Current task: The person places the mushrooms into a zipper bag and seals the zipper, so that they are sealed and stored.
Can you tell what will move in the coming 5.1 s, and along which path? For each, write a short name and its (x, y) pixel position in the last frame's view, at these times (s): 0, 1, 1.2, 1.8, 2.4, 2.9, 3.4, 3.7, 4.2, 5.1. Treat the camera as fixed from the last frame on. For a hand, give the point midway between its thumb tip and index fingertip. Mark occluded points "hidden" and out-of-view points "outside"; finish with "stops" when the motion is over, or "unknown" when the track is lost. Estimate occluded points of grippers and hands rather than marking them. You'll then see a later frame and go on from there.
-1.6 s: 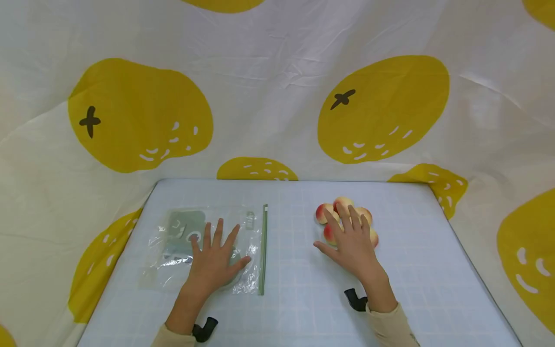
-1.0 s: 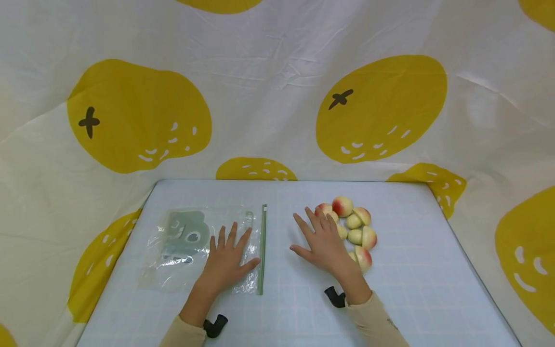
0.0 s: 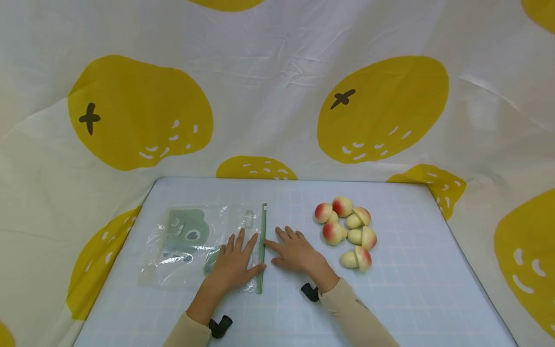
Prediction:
left hand: (259, 252) (259, 256) (257, 260) (240, 265) (227, 256) (224, 255) (238, 254) (245, 259) (246, 259) (250, 262)

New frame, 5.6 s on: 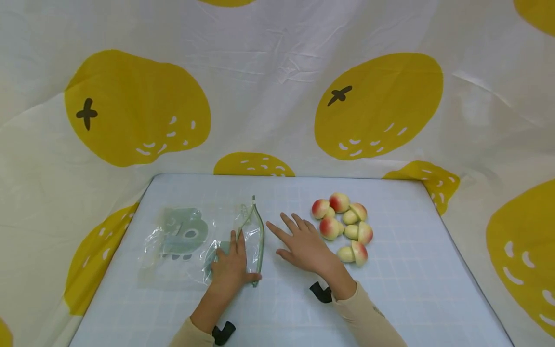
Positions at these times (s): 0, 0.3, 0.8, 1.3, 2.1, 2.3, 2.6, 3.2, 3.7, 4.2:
right hand: (271, 241) (282, 235) (311, 225) (330, 218) (368, 210) (373, 214) (375, 220) (368, 230) stops

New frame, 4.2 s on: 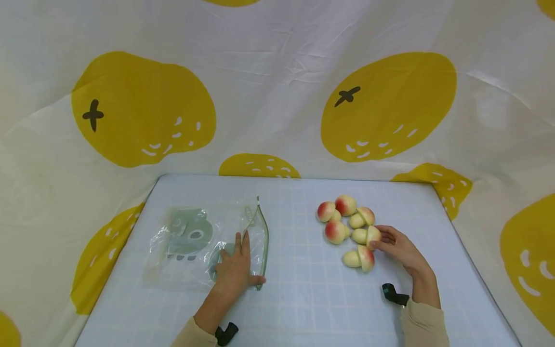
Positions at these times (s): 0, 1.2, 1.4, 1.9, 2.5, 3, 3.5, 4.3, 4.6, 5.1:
red and cream toy mushroom: (367, 236) (365, 229) (358, 230) (334, 224) (300, 217) (279, 219) (265, 228) (257, 229) (247, 223) (236, 215)
right hand: (374, 237) (372, 232) (366, 232) (339, 227) (304, 219) (283, 220) (265, 229) (255, 228) (254, 225) (247, 226)

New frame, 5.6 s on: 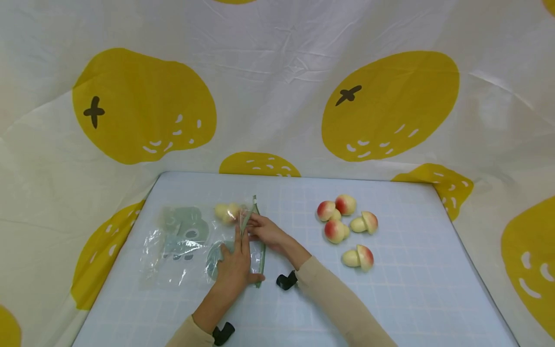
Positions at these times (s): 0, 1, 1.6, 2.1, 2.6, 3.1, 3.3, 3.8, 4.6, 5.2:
right hand: (240, 224) (245, 227) (272, 230) (273, 242) (278, 242) (302, 235) (319, 230) (359, 214) (373, 212) (371, 222)

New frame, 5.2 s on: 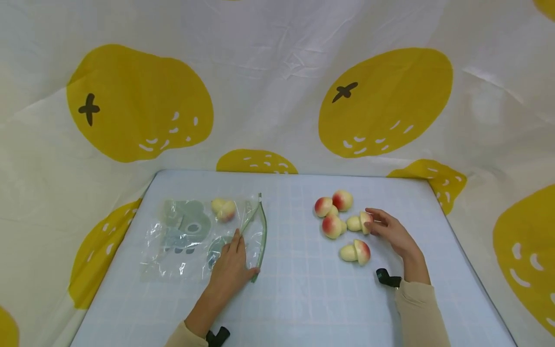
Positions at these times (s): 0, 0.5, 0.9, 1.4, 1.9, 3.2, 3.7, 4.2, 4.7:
red and cream toy mushroom: (361, 223) (361, 223) (360, 222) (362, 214) (341, 211) (268, 222) (259, 225) (255, 224) (240, 222)
right hand: (367, 218) (365, 221) (366, 220) (369, 212) (347, 210) (270, 221) (258, 224) (252, 223) (251, 223)

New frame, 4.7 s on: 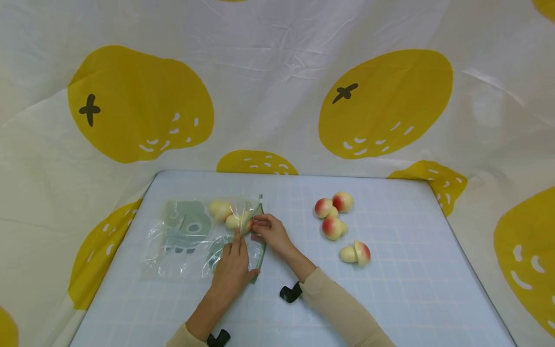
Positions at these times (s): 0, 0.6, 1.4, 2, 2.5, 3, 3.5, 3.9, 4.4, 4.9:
red and cream toy mushroom: (221, 209) (212, 210) (203, 211) stops
red and cream toy mushroom: (239, 223) (230, 213) (225, 217) stops
right hand: (251, 224) (243, 224) (248, 224) (268, 224) (289, 218) (335, 215) (361, 222) (364, 235) (363, 248) (362, 252)

